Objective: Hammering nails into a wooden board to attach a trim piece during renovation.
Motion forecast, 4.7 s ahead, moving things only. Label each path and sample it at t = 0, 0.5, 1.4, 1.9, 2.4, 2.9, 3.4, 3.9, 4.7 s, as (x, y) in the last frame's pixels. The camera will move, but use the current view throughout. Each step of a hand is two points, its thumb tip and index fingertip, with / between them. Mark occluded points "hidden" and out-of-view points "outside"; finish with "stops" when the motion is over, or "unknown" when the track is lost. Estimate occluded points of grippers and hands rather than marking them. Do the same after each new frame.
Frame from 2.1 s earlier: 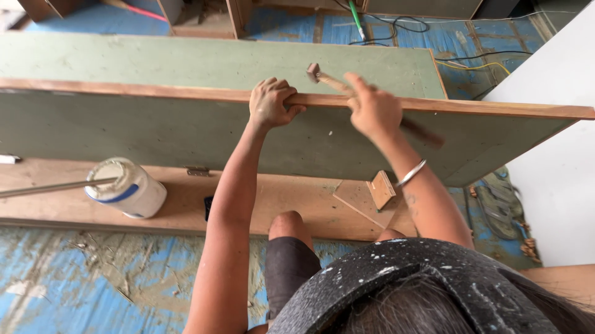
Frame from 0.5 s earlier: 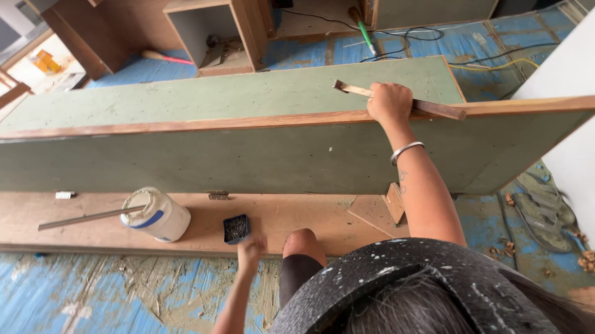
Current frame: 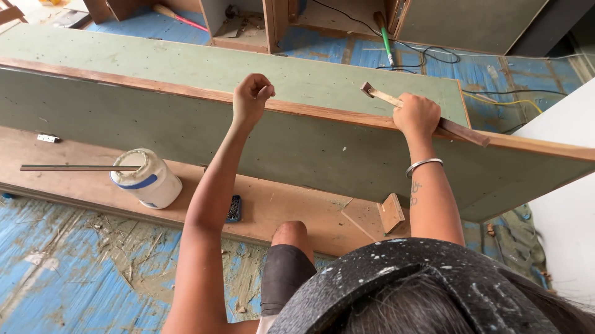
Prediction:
wooden-handled hammer: (418, 112) (415, 115) (370, 89) (311, 118) (304, 115) (307, 120) (322, 128) (331, 126) (337, 131)
left hand: (270, 88)/(269, 81) (265, 88)/(265, 83) (270, 119)/(271, 112) (271, 117)/(266, 108) (270, 116)/(265, 109) (270, 116)/(265, 106) (269, 118)/(265, 104) (269, 112)/(267, 98) (280, 106)/(279, 91)
right hand: (402, 108)/(401, 106) (396, 109)/(397, 106) (365, 93)/(370, 74) (311, 121)/(304, 105) (305, 120)/(297, 106) (303, 123)/(297, 109) (318, 131)/(310, 118) (325, 131)/(319, 116) (338, 137)/(328, 116)

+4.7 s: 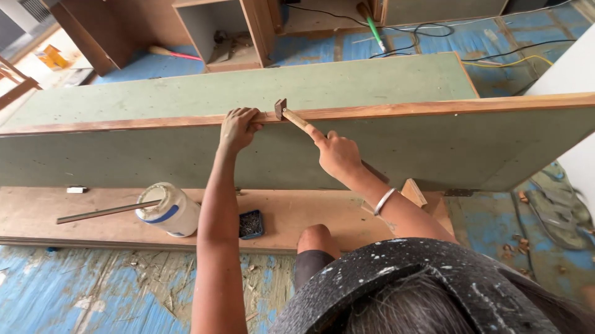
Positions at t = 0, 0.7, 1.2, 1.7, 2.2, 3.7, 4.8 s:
wooden-handled hammer: (322, 139) (323, 143) (321, 143) (318, 140) (309, 124) (306, 132) (305, 132)
right hand: (324, 145)/(309, 126) (321, 145)/(311, 127) (320, 146)/(309, 126) (318, 143)/(307, 125) (301, 119)/(294, 105) (298, 127)/(290, 115) (298, 133)/(289, 120)

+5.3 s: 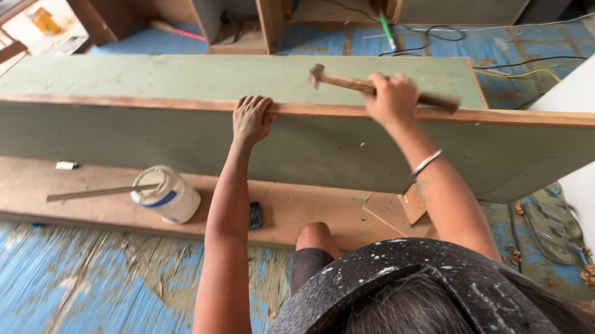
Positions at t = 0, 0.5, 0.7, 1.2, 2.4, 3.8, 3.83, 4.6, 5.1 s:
wooden-handled hammer: (381, 89) (416, 77) (418, 77) (410, 80) (400, 77) (393, 94) (395, 94) (381, 91) (388, 94)
left hand: (275, 114)/(269, 103) (266, 103)/(264, 97) (262, 100)/(258, 91) (262, 105)/(259, 94) (252, 103)/(248, 97) (251, 122)/(250, 110) (250, 123)/(249, 111) (241, 238)/(239, 236) (241, 236)/(238, 232)
right hand: (364, 91)/(370, 80) (405, 83)/(402, 81) (404, 82)/(403, 79) (402, 86)/(397, 86) (392, 83)/(389, 86) (382, 96)/(384, 93) (383, 97)/(385, 95) (371, 100)/(376, 95) (375, 104)/(383, 97)

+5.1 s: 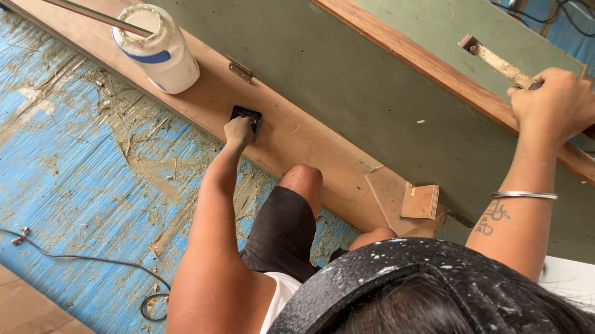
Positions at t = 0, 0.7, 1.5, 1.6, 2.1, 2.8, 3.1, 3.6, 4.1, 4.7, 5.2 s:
wooden-handled hammer: (544, 93) (537, 104) (553, 122) (558, 122) (553, 116) (563, 102) (566, 101) (591, 127) (548, 139) (530, 129) (478, 140)
left hand: (249, 132)/(248, 127) (243, 118)/(247, 120) (255, 126)/(254, 124) (254, 123)/(255, 122) (284, 112)/(287, 114) (318, 128)/(317, 136) outside outside outside outside (328, 17)/(327, 19)
right hand: (514, 93)/(533, 91) (513, 102)/(527, 100) (535, 112)/(537, 113) (538, 113)/(538, 114) (536, 107)/(533, 108) (547, 93)/(543, 94) (549, 97)/(544, 99) (574, 116)/(581, 113) (536, 134)/(547, 128) (518, 124)/(529, 118) (472, 130)/(477, 127)

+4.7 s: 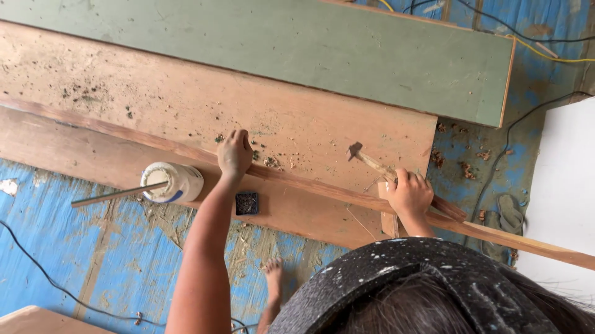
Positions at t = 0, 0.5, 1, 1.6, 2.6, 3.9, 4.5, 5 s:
wooden-handled hammer: (402, 182) (384, 184) (374, 164) (381, 164) (257, 251) (281, 186) (277, 173) (280, 173)
left hand: (246, 136)/(246, 136) (252, 140)/(252, 139) (259, 129)/(259, 130) (259, 130)/(259, 128) (253, 135)/(254, 134) (263, 143)/(265, 142) stops
right hand: (394, 180)/(399, 174) (378, 178)/(382, 174) (368, 162)/(373, 157) (376, 164)/(379, 161) (250, 254)/(253, 261) (275, 195)/(286, 189) (275, 184)/(276, 175) (279, 185)/(278, 172)

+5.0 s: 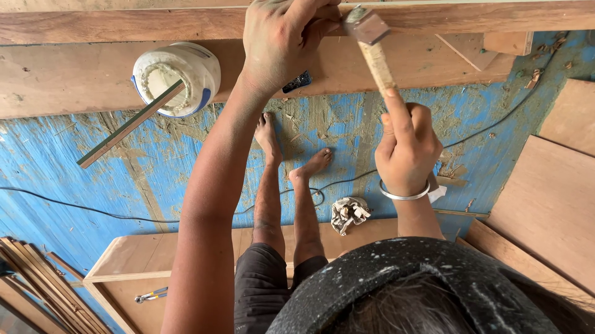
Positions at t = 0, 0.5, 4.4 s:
wooden-handled hammer: (388, 88) (395, 85) (374, 141)
left hand: (328, 20)/outside (289, 41)/outside (291, 90)/(297, 83)
right hand: (386, 114)/(392, 90) (387, 109)/(399, 85) (345, 139)/(349, 133)

